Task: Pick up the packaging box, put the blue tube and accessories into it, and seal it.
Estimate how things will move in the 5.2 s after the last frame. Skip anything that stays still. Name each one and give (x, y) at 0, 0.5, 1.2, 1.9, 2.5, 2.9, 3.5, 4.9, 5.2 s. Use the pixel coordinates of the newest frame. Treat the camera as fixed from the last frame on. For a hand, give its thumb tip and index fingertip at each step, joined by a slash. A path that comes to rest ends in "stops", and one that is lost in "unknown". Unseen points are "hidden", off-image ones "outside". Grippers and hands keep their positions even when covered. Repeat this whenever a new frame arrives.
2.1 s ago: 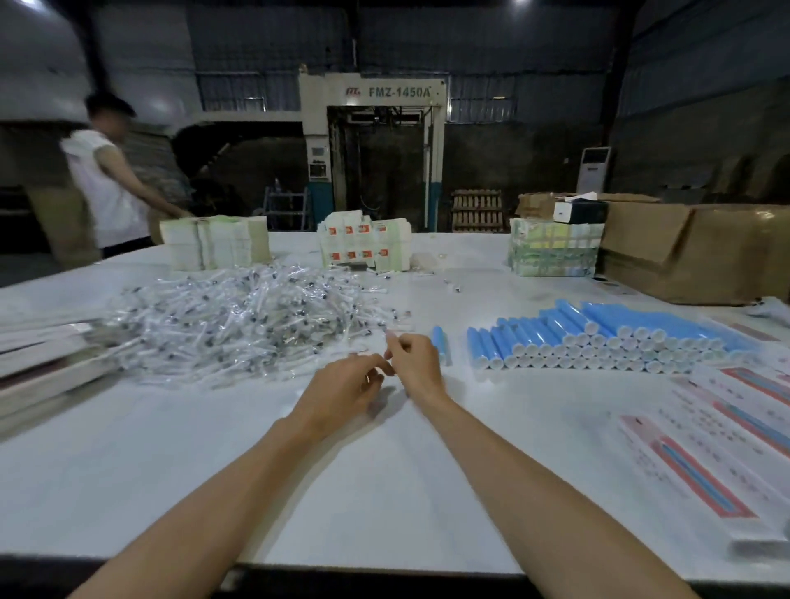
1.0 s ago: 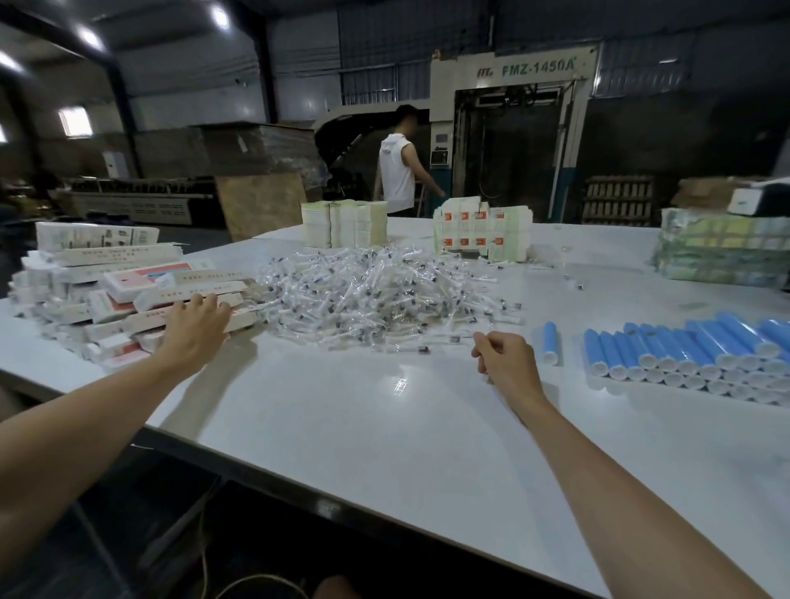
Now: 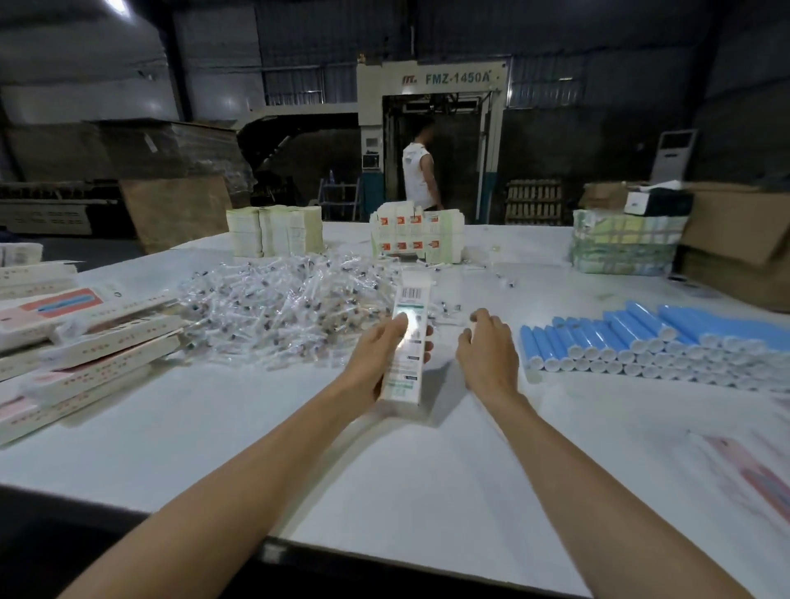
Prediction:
white printed packaging box: (407, 343) (417, 351) (421, 359) (425, 362) (330, 326) (325, 324) (416, 360) (427, 366) (425, 386)
blue tube: hidden hidden (450, 240) (447, 282) hidden hidden hidden hidden hidden
left hand: (406, 321)/(418, 326) (419, 333)/(422, 327) (422, 336)/(425, 327) (428, 341)/(433, 330) (320, 303)/(328, 300) (313, 304)/(323, 305) (420, 339)/(414, 327) (431, 341)/(414, 291) (433, 352)/(420, 309)
right hand: (468, 330)/(471, 320) (491, 355)/(490, 333) (438, 254)/(470, 186) (429, 277)/(435, 274) (376, 347)/(364, 341) (370, 360)/(372, 361) (478, 252)/(491, 231) (430, 328)/(438, 297) (430, 338)/(433, 328)

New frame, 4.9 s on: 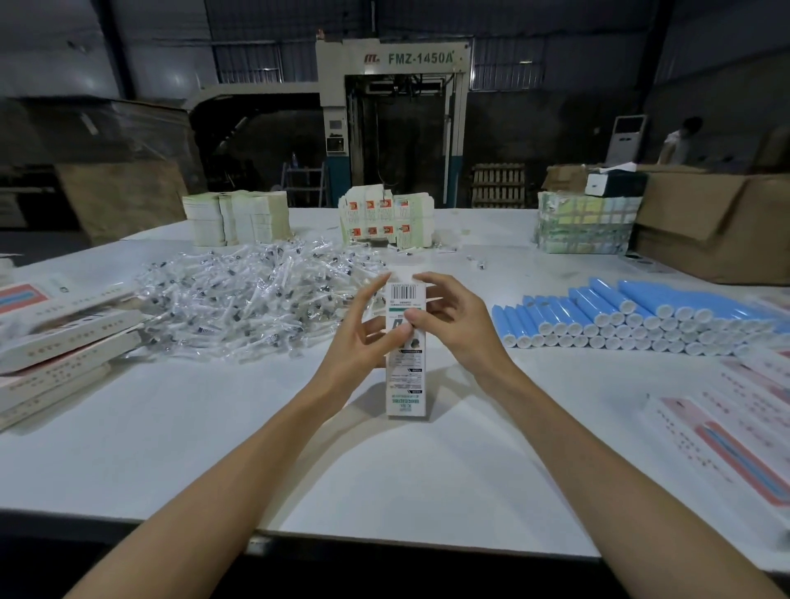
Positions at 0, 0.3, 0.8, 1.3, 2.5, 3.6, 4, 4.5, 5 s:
white printed packaging box: (406, 348) (405, 368) (412, 380) (408, 374) (413, 388) (424, 358) (422, 362) (428, 363) (437, 354)
left hand: (409, 323)/(389, 274) (412, 334)/(397, 292) (422, 347)/(412, 305) (416, 344)/(393, 296) (424, 357)/(416, 310) (414, 295)/(408, 281) (411, 298)/(411, 283) (412, 299)/(410, 289) (404, 303)/(402, 294)
right hand: (408, 311)/(414, 279) (407, 320)/(410, 311) (436, 303)/(429, 302) (424, 299)/(419, 305) (424, 308)/(412, 311) (437, 283)/(427, 279) (432, 292)/(428, 290) (436, 290)/(428, 290) (429, 290)/(405, 309)

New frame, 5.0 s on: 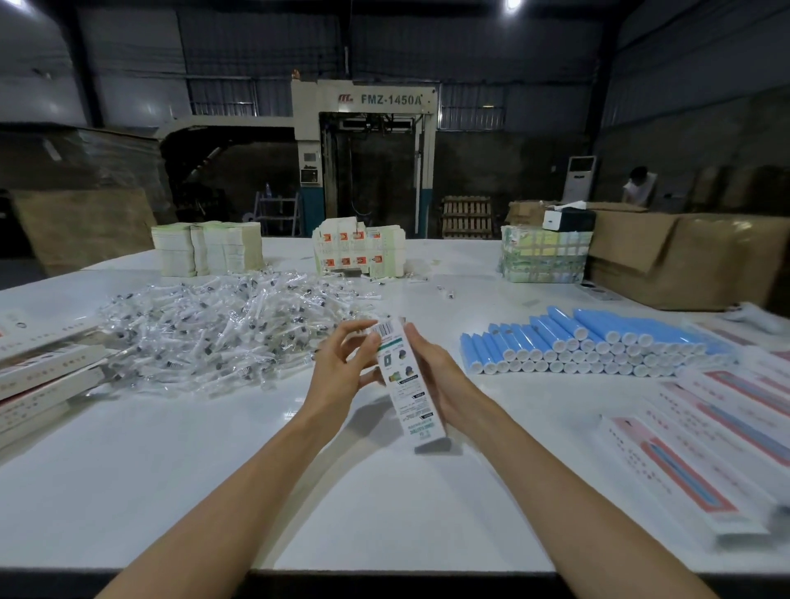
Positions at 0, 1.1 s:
white printed packaging box: (409, 383) outside
left hand: (376, 334)/(375, 326) (393, 382)/(412, 379)
right hand: (400, 322)/(377, 340) outside

